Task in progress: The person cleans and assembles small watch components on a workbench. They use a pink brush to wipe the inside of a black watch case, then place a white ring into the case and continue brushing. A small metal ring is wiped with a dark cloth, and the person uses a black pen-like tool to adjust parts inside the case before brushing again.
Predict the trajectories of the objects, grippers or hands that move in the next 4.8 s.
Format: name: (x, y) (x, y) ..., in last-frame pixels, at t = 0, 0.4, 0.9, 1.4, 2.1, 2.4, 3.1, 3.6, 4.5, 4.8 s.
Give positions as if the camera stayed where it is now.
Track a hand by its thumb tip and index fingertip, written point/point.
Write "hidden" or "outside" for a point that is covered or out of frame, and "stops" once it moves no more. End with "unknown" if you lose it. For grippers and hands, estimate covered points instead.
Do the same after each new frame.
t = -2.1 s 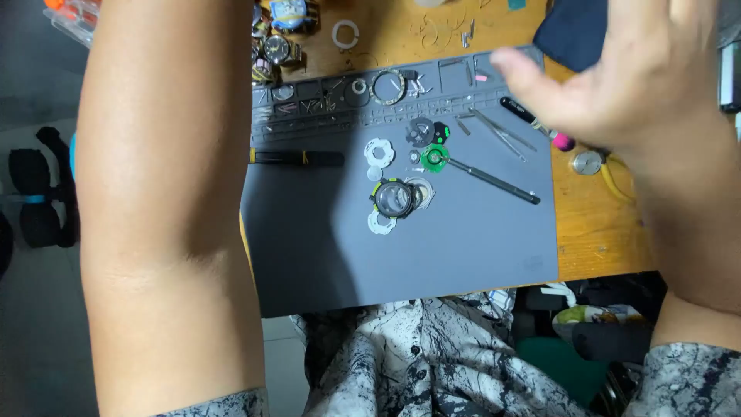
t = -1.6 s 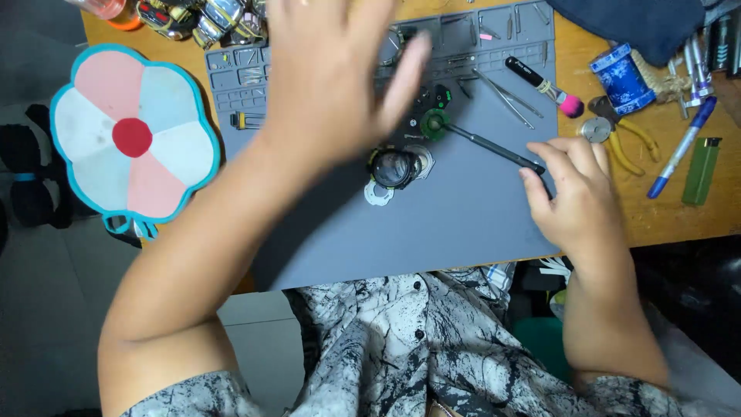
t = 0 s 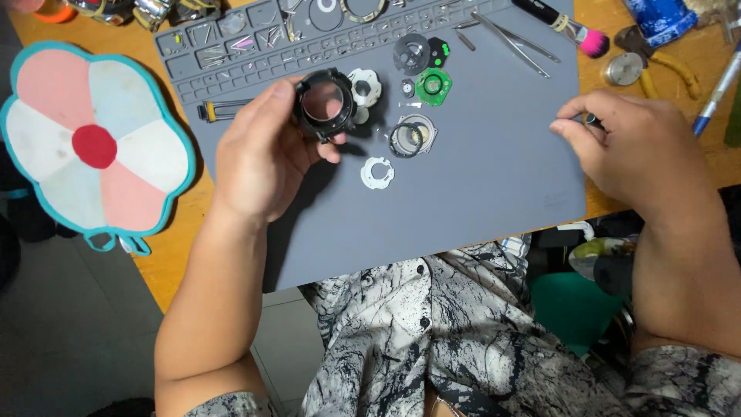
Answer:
black watch case: (324, 103) (324, 123) (320, 104) (330, 121) (368, 143) (388, 142) (354, 109) (369, 58) (380, 86) (386, 92)
pink brush with black handle: (560, 22) (560, 22) (560, 22) (560, 22) (560, 22) (560, 22) (553, 21) outside (430, 96) (455, 95)
black pen-like tool: (592, 119) (499, 90) (436, 26) (478, 83) (503, 73) stops
left hand: (287, 86)/(333, 88) (301, 127)/(307, 114) (290, 108)/(285, 67) (296, 104)/(300, 79) (321, 135)/(315, 137) (348, 126)/(336, 124) (372, 127)/(330, 59) (363, 83)/(313, 7) (362, 91)/(342, 33) (369, 93)/(346, 35)
right hand: (564, 126)/(565, 122) (490, 99)/(498, 90) (426, 35)/(426, 38) (466, 90)/(475, 81) (385, 160)/(404, 98) (404, 118)/(391, 120) (518, 0)/outside outside (404, 98)/(414, 71) (432, 94)/(456, 70)

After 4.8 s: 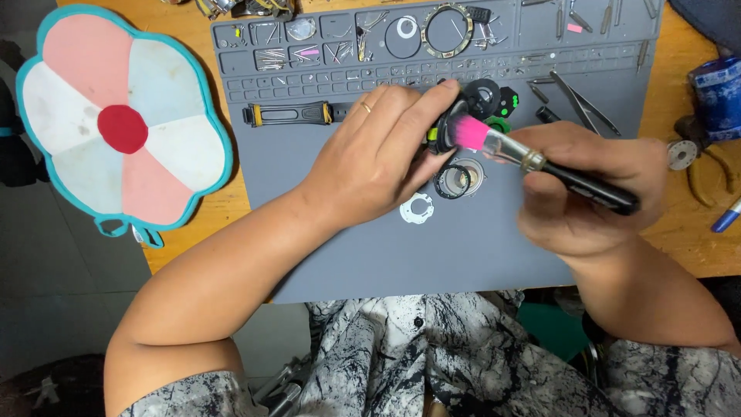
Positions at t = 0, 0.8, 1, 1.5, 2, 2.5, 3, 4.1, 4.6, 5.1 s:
black watch case: (447, 127) (457, 137) (459, 142) (466, 156) (459, 148) (451, 135) (442, 124) (463, 156) (443, 119) (450, 131)
pink brush with black handle: (542, 166) (508, 176) (535, 176) (602, 152) (589, 186) (551, 173) (536, 176) (567, 143) (581, 217) (557, 158)
left hand: (452, 145)/(449, 86) (440, 138)/(461, 103) (459, 174)/(471, 117) (463, 174)/(469, 119) (460, 184)/(460, 106) (451, 183)/(450, 89) (456, 170)/(439, 80) (460, 187)/(455, 109) (440, 164)/(412, 31) (440, 168)/(430, 38)
right hand: (534, 173)/(558, 149) (484, 181)/(501, 161) (517, 187)/(548, 156) (584, 165)/(569, 129) (580, 168)/(586, 158) (533, 182)/(540, 156) (528, 168)/(521, 167) (550, 157)/(569, 134) (577, 215)/(569, 185) (541, 166)/(546, 148)

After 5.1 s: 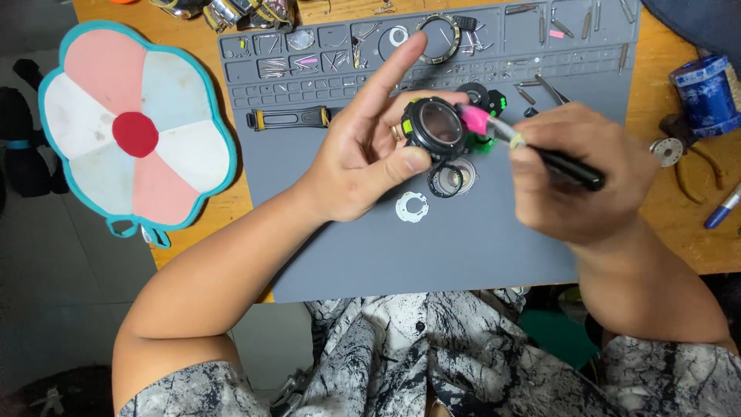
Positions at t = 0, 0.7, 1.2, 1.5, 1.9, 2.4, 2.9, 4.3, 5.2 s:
black watch case: (434, 127) (445, 143) (449, 151) (447, 144) (448, 149) (444, 159) (429, 149) (372, 103) (390, 99)
pink brush with black handle: (530, 148) (542, 180) (563, 165) (568, 179) (591, 158) (585, 160) (564, 184) (508, 214) (508, 214)
bezel ring with white underside: (438, 38) hidden hidden hidden hidden hidden hidden (420, 47) (430, 36)
left hand: (425, 162)/(414, 43) (451, 188)/(447, 85) (459, 191)/(459, 104) (444, 202)/(448, 100) (425, 175)/(460, 108) (416, 184)/(465, 116) (398, 154)/(462, 115) (331, 67)/(402, 59) (350, 72)/(407, 46)
right hand: (519, 158)/(524, 142) (533, 186)/(548, 164) (558, 163)/(575, 141) (553, 206)/(564, 163) (570, 163)/(564, 147) (560, 171)/(570, 147) (548, 194)/(554, 171) (439, 74)/(425, 1) (451, 36)/(461, 36)

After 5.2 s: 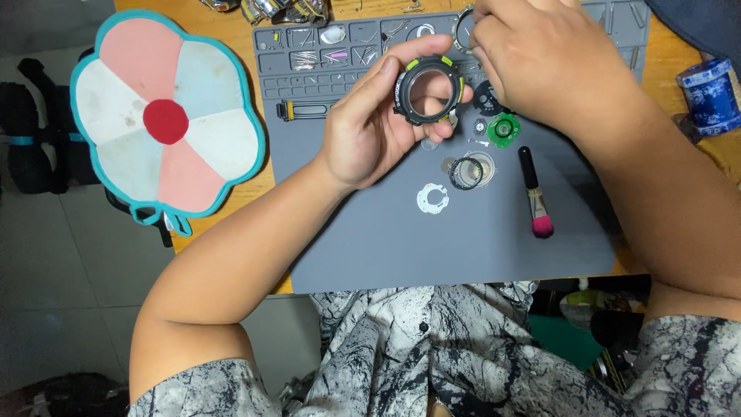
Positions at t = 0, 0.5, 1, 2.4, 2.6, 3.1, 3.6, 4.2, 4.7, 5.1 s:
black watch case: (428, 90) (430, 92) (452, 96) (463, 112) (465, 113) (477, 121) (476, 127) (479, 131) (476, 124) (471, 134)
bezel ring with white underside: (470, 31) (469, 29) (559, 82) (561, 94) (561, 90) (512, 123) (503, 129) (489, 135) (484, 127) (477, 136)
left hand: (394, 62)/(446, 41) (396, 63)/(448, 45) (421, 79)/(462, 53) (438, 98)/(472, 65) (438, 101)/(473, 68) (451, 121)/(483, 80) (458, 132)/(479, 89) (462, 132)/(485, 92) (458, 125)/(479, 84) (471, 152)/(482, 99)
right hand: (481, 35)/(490, 36) (486, 39)/(496, 41) (570, 114)/(547, 109) (600, 101)/(570, 52) (582, 112)/(582, 43) (515, 143)/(528, 116) (510, 149)/(516, 121) (489, 157)/(510, 126) (482, 147)/(504, 115) (478, 144)/(492, 132)

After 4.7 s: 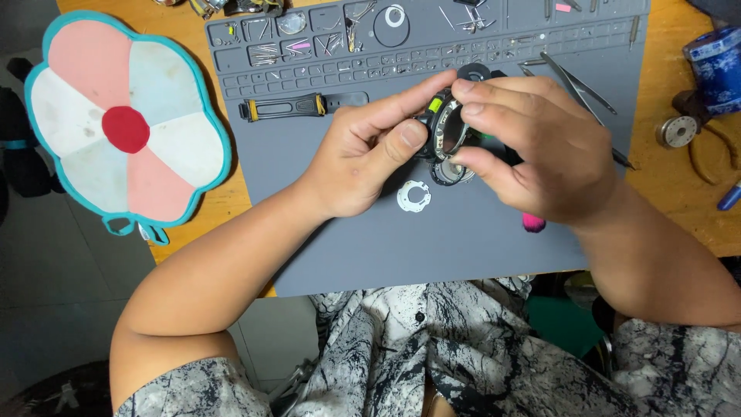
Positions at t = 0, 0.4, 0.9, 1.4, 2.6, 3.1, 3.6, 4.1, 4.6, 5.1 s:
black watch case: (441, 125) (437, 137) (450, 148) (455, 154) (451, 122) (449, 118) (449, 134) (462, 128) (456, 118) (429, 134)
bezel ring with white underside: (452, 129) (443, 139) (450, 159) (455, 163) (450, 124) (451, 121) (449, 128) (462, 123) (457, 116) (429, 132)
left hand: (419, 130)/(444, 79) (439, 157)/(447, 97) (438, 167)/(458, 105) (441, 168)/(455, 144) (439, 150)/(447, 82) (441, 162)/(440, 76) (411, 139)/(457, 109) (427, 134)/(451, 113) (427, 129)/(444, 103) (401, 101)/(463, 96)
right hand: (451, 149)/(471, 115) (446, 147)/(458, 135) (475, 150)/(474, 129) (463, 163)/(477, 139) (474, 138)/(469, 77) (471, 137)/(479, 80) (472, 161)/(469, 106) (482, 117)/(475, 106) (442, 178)/(487, 65) (422, 190)/(458, 88)

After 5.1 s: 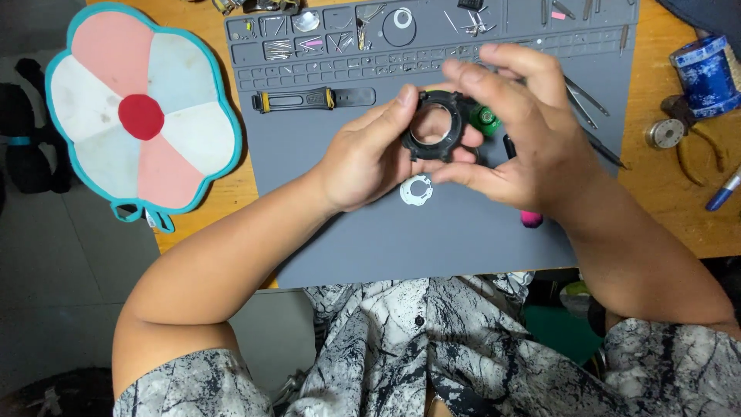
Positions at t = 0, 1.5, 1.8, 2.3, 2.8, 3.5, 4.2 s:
black watch case: (434, 125) (424, 99) (425, 96) (424, 98) (434, 105) (427, 96) (436, 108)
pink brush with black handle: (528, 213) (454, 151) (454, 159) (462, 142) (489, 132) (458, 161) (491, 136)
left hand: (410, 92)/(466, 91) (396, 75)/(452, 67) (399, 84)/(450, 69) (398, 83)/(446, 63) (414, 97)/(460, 75) (399, 81)/(450, 57) (412, 98)/(458, 76)
right hand: (427, 178)/(464, 77) (420, 150)/(440, 142) (424, 146)/(442, 147) (431, 123)/(451, 132) (443, 123)/(469, 121) (420, 159)/(427, 149) (451, 113)/(474, 119)

